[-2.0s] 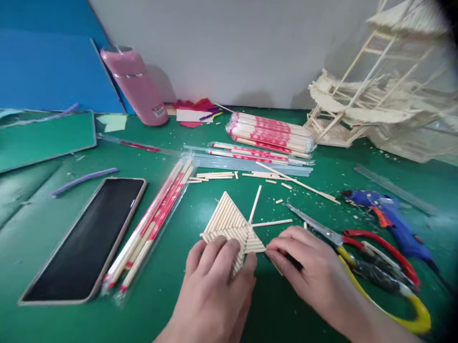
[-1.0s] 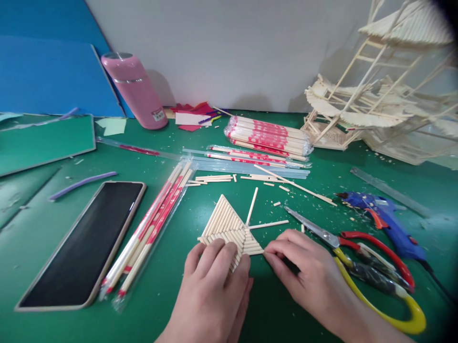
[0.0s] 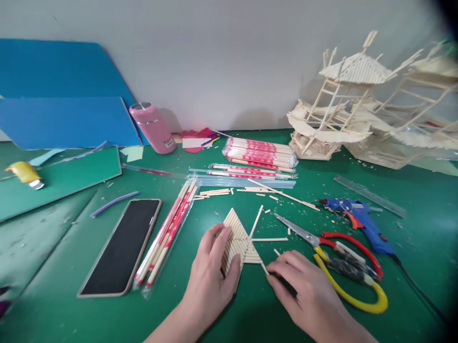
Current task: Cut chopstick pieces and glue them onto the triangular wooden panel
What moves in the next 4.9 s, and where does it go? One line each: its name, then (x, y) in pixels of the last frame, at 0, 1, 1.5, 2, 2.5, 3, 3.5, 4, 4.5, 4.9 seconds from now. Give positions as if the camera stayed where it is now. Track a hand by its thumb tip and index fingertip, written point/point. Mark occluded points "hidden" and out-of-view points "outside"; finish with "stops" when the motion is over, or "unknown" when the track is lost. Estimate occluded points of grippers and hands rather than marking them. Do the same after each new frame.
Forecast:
short wooden chopstick piece: hidden hidden hidden (289, 253) (289, 253) (289, 253) (289, 253) (304, 254) (278, 276) (263, 294)
left hand: (233, 256)/(232, 234) (241, 260)/(247, 237) (242, 260)/(247, 237) (245, 262)/(247, 238) (248, 262)/(247, 238) (247, 263)/(247, 237) (246, 266)/(250, 241) (227, 255)/(234, 241) (264, 280)/(272, 278) (264, 280)/(265, 291)
right hand: (275, 276)/(264, 273) (271, 268)/(265, 272) (271, 268)/(264, 271) (291, 274)/(282, 266) (303, 261)/(293, 261) (367, 227)/(372, 217) (364, 229)/(367, 219) (318, 264)/(308, 264) (291, 284)/(282, 291) (275, 297)/(269, 303)

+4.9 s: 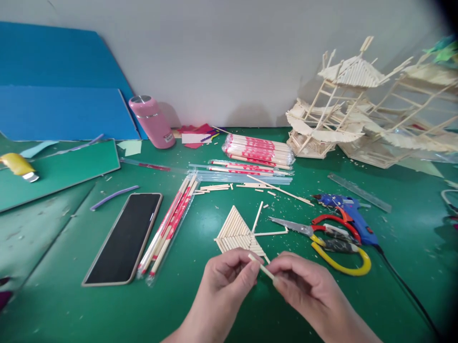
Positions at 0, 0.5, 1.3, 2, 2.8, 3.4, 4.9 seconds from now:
short wooden chopstick piece: (266, 272) (262, 270) (257, 251) (258, 247) (263, 248) stops
left hand: (263, 265)/(264, 275) (239, 274)/(253, 275) (241, 257)/(250, 257) (247, 257)/(250, 258) (248, 257)/(255, 260) (234, 248)/(243, 244) (248, 259)/(253, 265)
right hand: (273, 280)/(267, 286) (279, 280)/(269, 281) (274, 263)/(266, 259) (274, 258)/(268, 259) stops

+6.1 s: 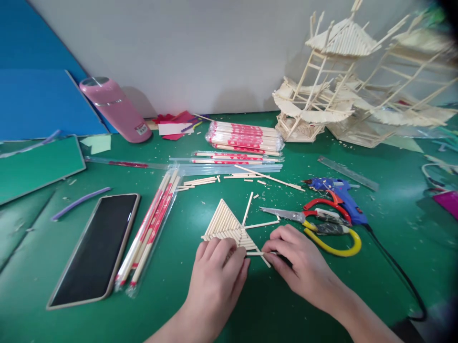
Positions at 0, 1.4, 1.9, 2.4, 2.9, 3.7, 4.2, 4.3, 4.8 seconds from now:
red and yellow handled scissors: (312, 220) (310, 220) (307, 220) (303, 226) (299, 234) (296, 239) stops
short wooden chopstick piece: (259, 254) (239, 210) (248, 179) (247, 186) (250, 190) (272, 215) stops
left hand: (245, 257)/(249, 256) (232, 223)/(237, 227) (245, 192)/(253, 199) (247, 198)/(253, 204) (248, 201)/(255, 207) (258, 221)/(272, 234) (256, 220)/(268, 234) (257, 221)/(269, 234) (257, 221)/(264, 240)
right hand: (270, 254)/(263, 258) (334, 232)/(321, 209) (332, 233)/(316, 211) unknown

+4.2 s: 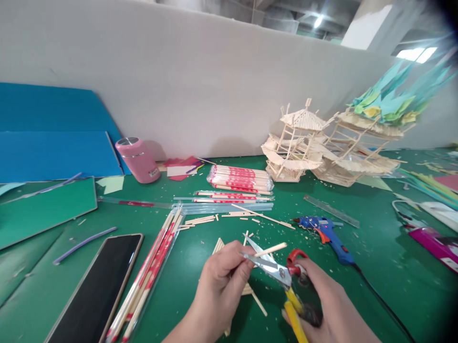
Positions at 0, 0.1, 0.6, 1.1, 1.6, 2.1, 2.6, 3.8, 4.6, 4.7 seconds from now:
red and yellow handled scissors: (291, 281) (290, 282) (289, 282) (288, 286) (288, 292) (291, 295) (287, 295) (280, 291) (274, 291) (275, 292)
short wooden chopstick piece: (264, 252) (264, 252) (263, 253) (262, 254) (264, 255) (267, 258) (261, 254) (257, 250) stops
left hand: (252, 260)/(262, 273) (252, 261)/(263, 273) (252, 261)/(258, 279) (257, 262)/(262, 281) (259, 262)/(266, 281) (261, 266)/(266, 284) (254, 260)/(261, 276) (249, 256)/(250, 271) (245, 257)/(245, 272) (245, 257)/(245, 273)
right hand: (290, 304)/(288, 266) (291, 306)/(287, 270) (291, 315)/(282, 272) (288, 321)/(281, 269) (289, 327)/(277, 289) (284, 322)/(289, 307) (277, 318)/(285, 307) (273, 317)/(279, 302) (266, 323)/(273, 297) (266, 325)/(273, 299)

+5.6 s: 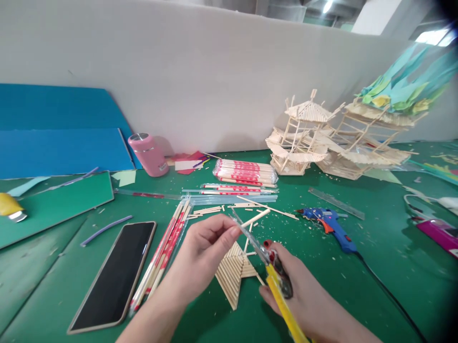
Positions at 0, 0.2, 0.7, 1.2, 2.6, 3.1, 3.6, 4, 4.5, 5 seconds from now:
red and yellow handled scissors: (270, 265) (269, 266) (272, 268) (274, 268) (276, 270) stops
short wooden chopstick piece: (250, 222) (249, 223) (253, 226) (254, 226) (258, 230) stops
left hand: (242, 229)/(241, 241) (237, 227)/(240, 241) (245, 229)/(245, 247) (248, 231)/(248, 249) (251, 233)/(249, 252) (252, 232)/(250, 252) stops
right hand: (262, 291)/(265, 272) (259, 295)/(264, 273) (260, 296)/(262, 267) (261, 290)/(265, 274) (257, 281)/(265, 270) (264, 290)/(270, 278) (266, 295)/(274, 282) (266, 296)/(276, 285) (266, 293)/(273, 281) (264, 291)/(271, 280)

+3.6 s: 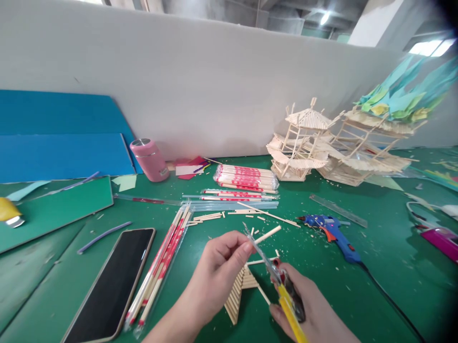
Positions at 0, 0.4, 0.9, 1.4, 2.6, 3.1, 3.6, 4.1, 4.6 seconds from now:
red and yellow handled scissors: (280, 282) (281, 282) (280, 281) (281, 283) (318, 264) (327, 266) stops
short wooden chopstick piece: (260, 239) (260, 238) (259, 238) (260, 240) (258, 234) (270, 262) (263, 259) (263, 260) (266, 262)
left hand: (255, 242)/(253, 262) (256, 244)/(255, 261) (257, 242)/(254, 261) (256, 243)/(254, 260) (251, 242)/(252, 255) (264, 267)/(268, 276) (250, 264)/(257, 277) (250, 265)/(256, 278) (254, 266)/(259, 279)
right hand: (268, 309)/(277, 294) (269, 310)/(278, 298) (268, 306)/(275, 294) (266, 304)/(273, 292) (328, 283)/(332, 258) (280, 269)/(267, 256) (270, 260)/(265, 263) (269, 262)/(264, 267) (272, 265)/(269, 273)

